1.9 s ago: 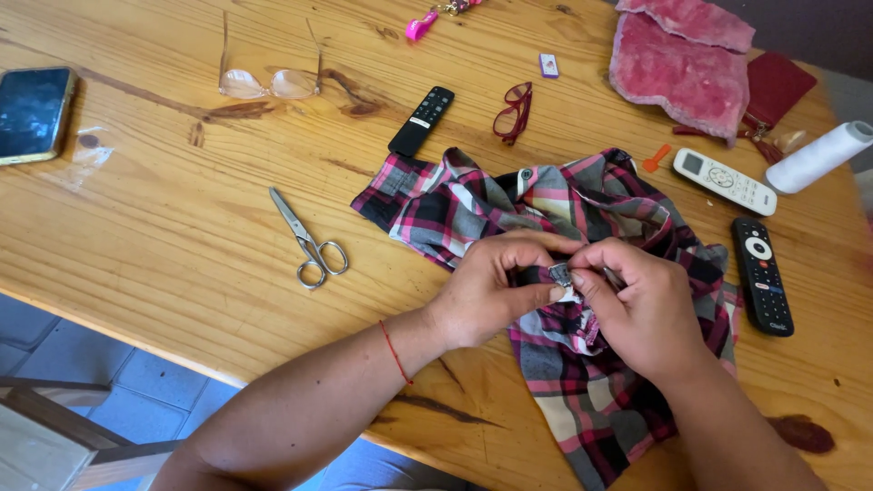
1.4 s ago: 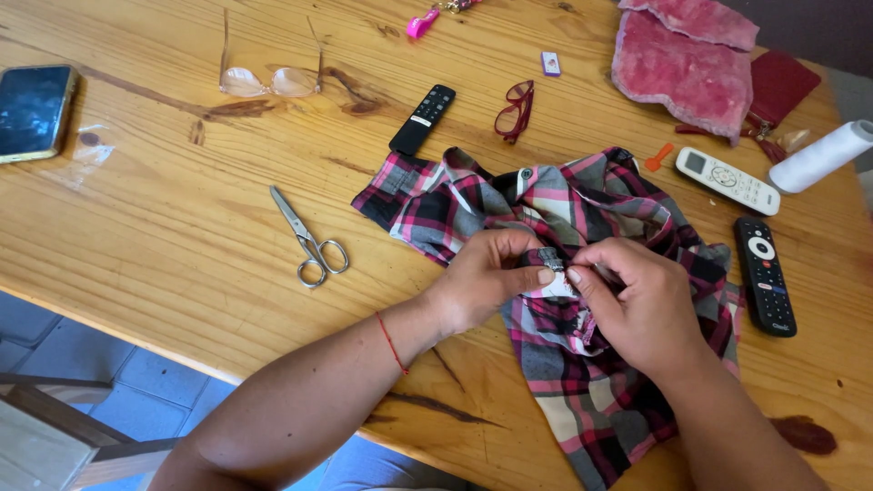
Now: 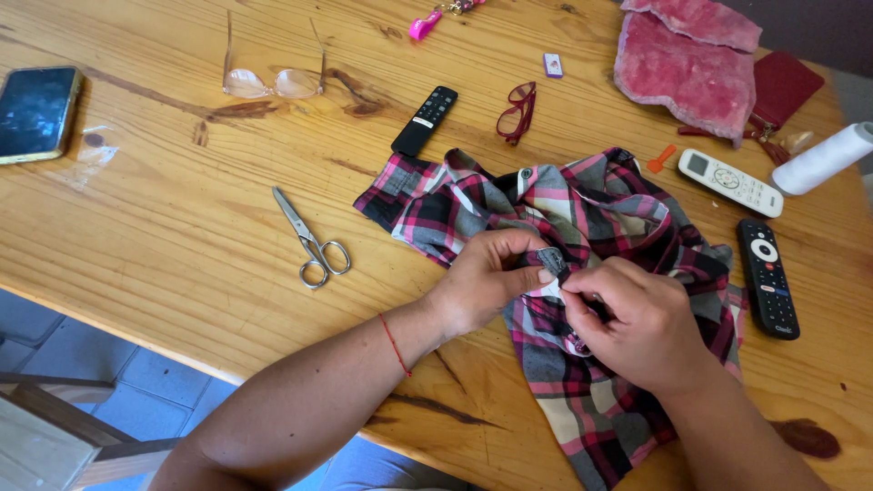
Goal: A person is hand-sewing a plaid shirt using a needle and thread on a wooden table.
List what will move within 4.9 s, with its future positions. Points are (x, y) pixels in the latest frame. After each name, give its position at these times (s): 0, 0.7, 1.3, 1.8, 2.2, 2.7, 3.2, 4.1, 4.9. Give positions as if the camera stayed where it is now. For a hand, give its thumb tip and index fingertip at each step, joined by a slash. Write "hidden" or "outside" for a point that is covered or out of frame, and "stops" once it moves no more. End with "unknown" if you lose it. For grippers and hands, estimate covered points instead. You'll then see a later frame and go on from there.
large scissors with red and black handles: hidden hidden (609, 285) (607, 284) (602, 286) (610, 282) (611, 279) (713, 312) (695, 318)
left hand: (562, 276)/(564, 265) (559, 275)/(556, 273) (561, 281)/(566, 270) (561, 279)/(559, 276) (559, 284)/(558, 277) (562, 286)/(563, 274) (569, 287)/(560, 280) (557, 282)/(545, 289) (550, 282)/(528, 290)
right hand: (567, 284)/(563, 288) (568, 276)/(564, 274) (578, 276)/(565, 277) (566, 281)/(563, 270) (570, 279)/(563, 280) (570, 274)/(566, 274) (574, 271)/(577, 263) (597, 282)/(595, 284) (583, 285)/(574, 272)

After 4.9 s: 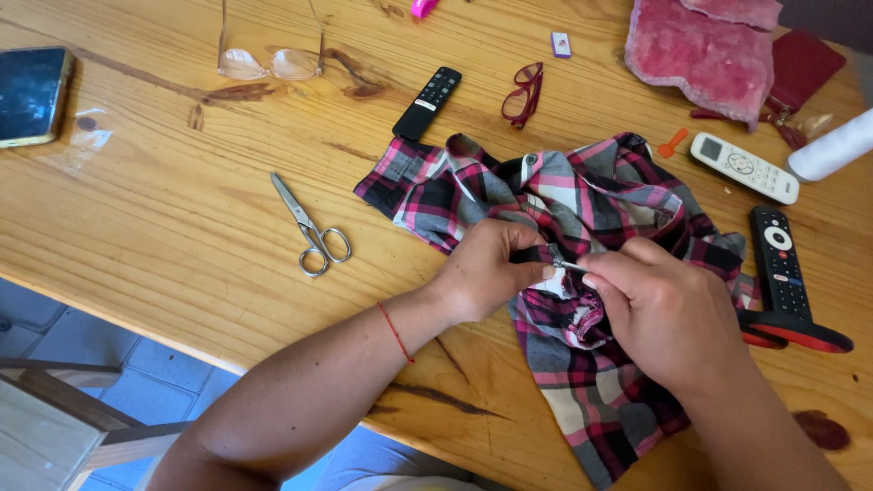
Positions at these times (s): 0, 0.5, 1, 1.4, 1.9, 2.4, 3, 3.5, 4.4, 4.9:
large scissors with red and black handles: (709, 308) (707, 315) (709, 320) (709, 317) (666, 299) (663, 300) (634, 288) (635, 283) (652, 274) (654, 269)
left hand: (557, 270)/(534, 278) (554, 271)/(529, 278) (549, 274)/(520, 281) (548, 273)/(516, 280) (557, 268)/(554, 271) (557, 274)/(559, 265) (557, 275)/(563, 261) (563, 279)/(566, 269) (558, 251)/(552, 268) (558, 260)/(565, 278)
right hand: (592, 273)/(583, 260) (593, 275)/(597, 281) (588, 282)/(594, 285) (599, 281)/(589, 285) (576, 271)/(570, 250) (566, 275)/(566, 255) (578, 274)/(581, 268) (577, 261)/(579, 256) (597, 264)/(591, 250) (601, 256)/(606, 234)

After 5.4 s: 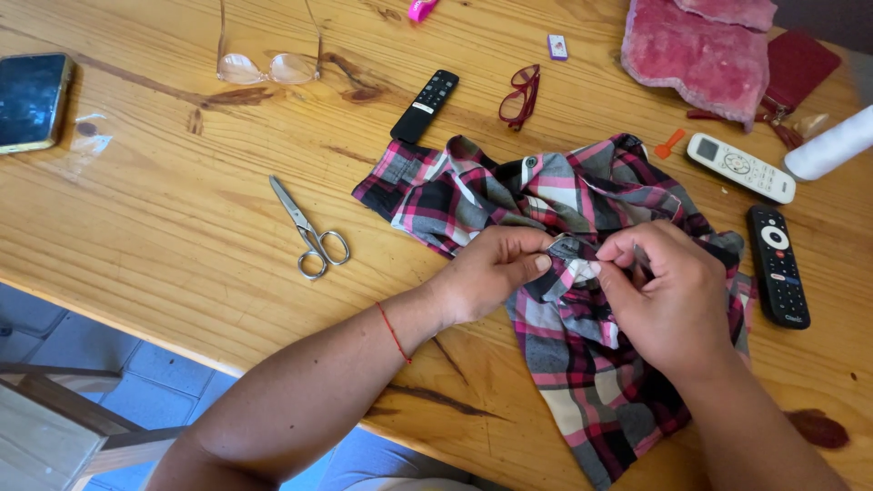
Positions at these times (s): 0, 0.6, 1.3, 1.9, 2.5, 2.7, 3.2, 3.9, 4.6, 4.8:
large scissors with red and black handles: (652, 276) (639, 289) (634, 289) (627, 285) (686, 312) (701, 319) (692, 319) stops
left hand: (553, 260)/(562, 275) (561, 268)/(557, 279) (568, 271)/(561, 269) (566, 266)/(564, 263) (556, 259)/(546, 267) (556, 259)/(543, 269) stops
right hand: (603, 263)/(602, 256) (579, 263)/(575, 250) (581, 271)/(575, 270) (573, 266)/(581, 263) (589, 274)/(580, 257) (598, 273)/(594, 273) (592, 275)/(592, 282) (588, 273)/(591, 279) stops

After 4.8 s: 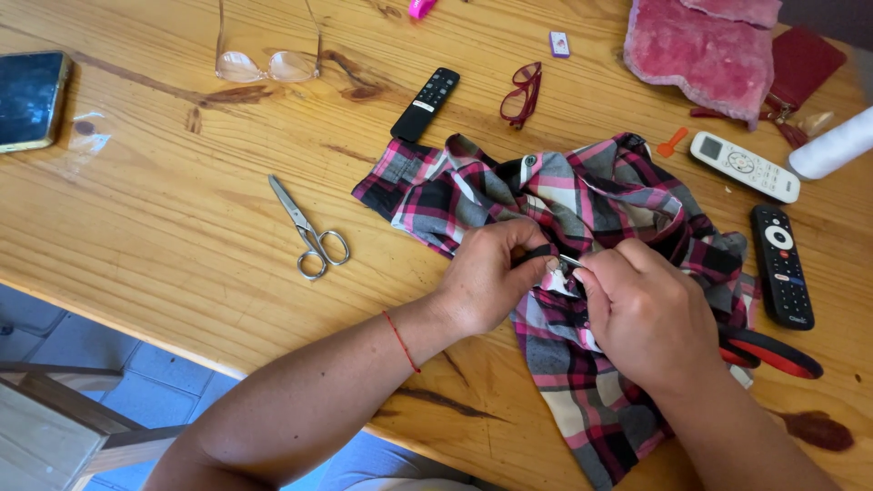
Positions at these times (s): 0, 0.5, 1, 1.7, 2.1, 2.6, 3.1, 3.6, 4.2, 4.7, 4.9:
large scissors with red and black handles: (696, 318) (700, 317) (660, 299) (644, 288) (643, 289) (665, 296) (683, 314) stops
left hand: (554, 258)/(539, 268) (550, 260)/(549, 260) (560, 268)/(559, 262) (568, 275)/(570, 264) (579, 274)/(576, 264) (568, 268)/(560, 266) (562, 263)/(551, 264) (560, 263)/(546, 263) stops
right hand: (586, 269)/(595, 274) (591, 264)/(580, 263) (573, 263)/(571, 260) (583, 267)/(580, 270) (576, 265)/(575, 259) (602, 245)/(591, 205) (585, 270)/(587, 265) (582, 274)/(586, 270) (579, 277)/(585, 270) (579, 275)/(582, 270) (576, 267)/(574, 271)

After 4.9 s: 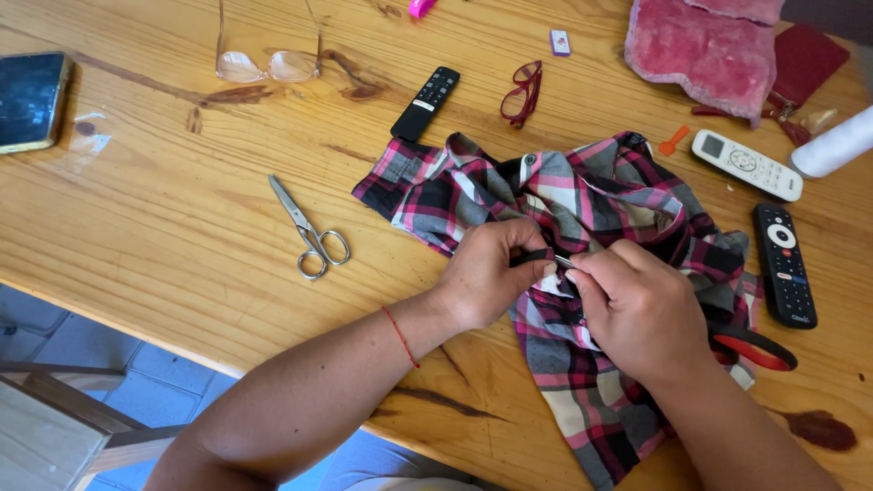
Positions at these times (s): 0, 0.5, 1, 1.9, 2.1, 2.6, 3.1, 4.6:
large scissors with red and black handles: (682, 315) (691, 312) (660, 300) (652, 295) (651, 294) (650, 295) (666, 293) (691, 318)
left hand: (554, 262)/(551, 259) (555, 263)/(549, 260) (566, 265)/(562, 254) (565, 271)/(571, 264) (561, 269)/(567, 258) (562, 266)/(567, 255) (561, 267)/(558, 260) (557, 262)/(552, 257)
right hand: (577, 266)/(575, 270) (586, 257)/(580, 265) (580, 260)/(580, 252) (583, 263)/(579, 269) (580, 265)/(576, 269) (577, 266)/(576, 267) (597, 253)/(617, 187) (582, 267)/(599, 283)

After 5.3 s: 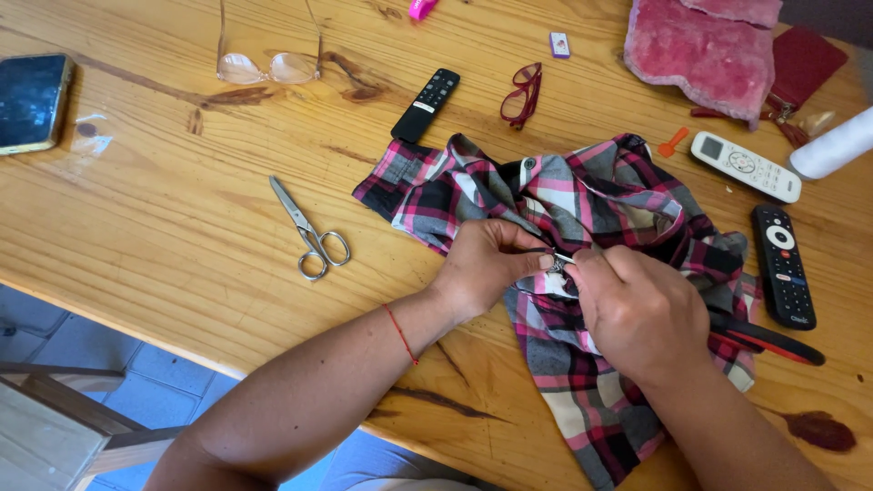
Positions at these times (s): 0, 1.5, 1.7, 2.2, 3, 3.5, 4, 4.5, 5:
large scissors with red and black handles: (693, 312) (672, 313) (674, 314) (687, 313) (648, 301) (650, 295) (679, 302) (684, 312) (689, 316)
left hand: (557, 264)/(553, 253) (557, 260)/(557, 250) (558, 261)/(556, 250) (554, 260)/(553, 252) (556, 267)/(557, 257) (564, 267)/(570, 260) (558, 264)/(556, 259) stops
right hand: (585, 263)/(585, 269) (576, 260)/(576, 263) (576, 262)/(576, 265) (589, 263)/(574, 265) (575, 258)/(572, 263) (574, 263)/(575, 255) (596, 261)/(575, 234) (580, 266)/(586, 275) (585, 267)/(587, 272)

